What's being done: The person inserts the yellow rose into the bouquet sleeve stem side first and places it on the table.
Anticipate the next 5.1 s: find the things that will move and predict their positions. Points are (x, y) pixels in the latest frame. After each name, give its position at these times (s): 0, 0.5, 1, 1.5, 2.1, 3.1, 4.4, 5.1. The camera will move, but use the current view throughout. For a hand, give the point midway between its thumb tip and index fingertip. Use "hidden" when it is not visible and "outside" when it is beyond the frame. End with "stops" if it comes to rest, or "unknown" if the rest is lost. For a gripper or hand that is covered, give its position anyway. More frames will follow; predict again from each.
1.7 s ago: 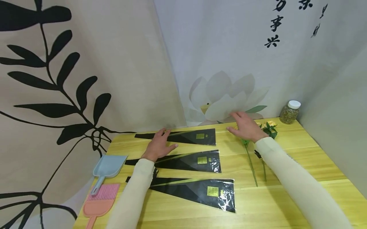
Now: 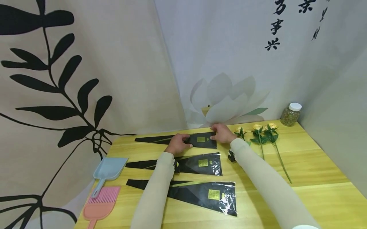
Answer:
left hand: (188, 140) (189, 141) (190, 141) (190, 140) (202, 137) (208, 136) stops

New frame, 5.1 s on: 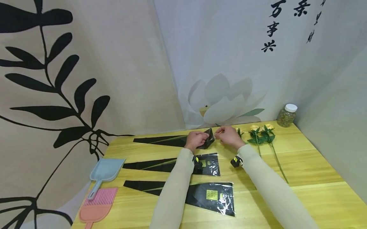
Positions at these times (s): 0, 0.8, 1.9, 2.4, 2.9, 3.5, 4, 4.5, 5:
yellow rose: (243, 143) (243, 143) (243, 143) (242, 147) (241, 127) (242, 117) (236, 116) (233, 121) (231, 124)
right hand: (212, 134) (230, 138) (242, 162) (242, 159) (236, 140) (231, 126) (224, 123) (221, 126) (219, 129)

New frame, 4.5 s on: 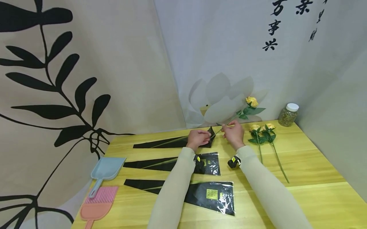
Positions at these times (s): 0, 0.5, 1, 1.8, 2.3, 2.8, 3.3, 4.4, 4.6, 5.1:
yellow rose: (233, 121) (231, 123) (227, 125) (226, 124) (224, 126) (220, 127) (220, 127) (217, 129) stops
left hand: (207, 134) (208, 134) (210, 132) (209, 131) (209, 130) (211, 129) stops
right hand: (222, 125) (219, 128) (214, 130) (219, 125) (219, 127) (215, 129) stops

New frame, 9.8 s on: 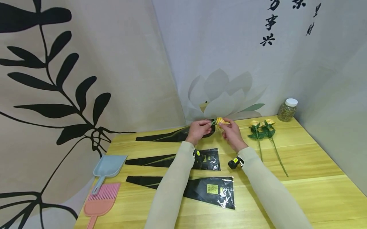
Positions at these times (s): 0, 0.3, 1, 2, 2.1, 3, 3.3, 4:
right hand: (217, 120) (217, 121) (215, 122) (213, 126) stops

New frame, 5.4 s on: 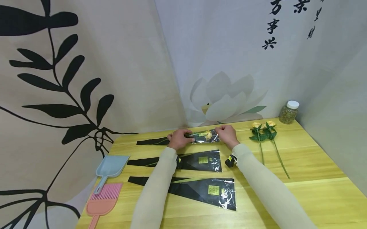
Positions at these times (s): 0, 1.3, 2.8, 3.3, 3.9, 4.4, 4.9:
left hand: (190, 135) (182, 142) (192, 162) (192, 162) (192, 162) (194, 162) (207, 156)
right hand: (212, 130) (222, 137) (211, 155) (212, 155) (218, 156) stops

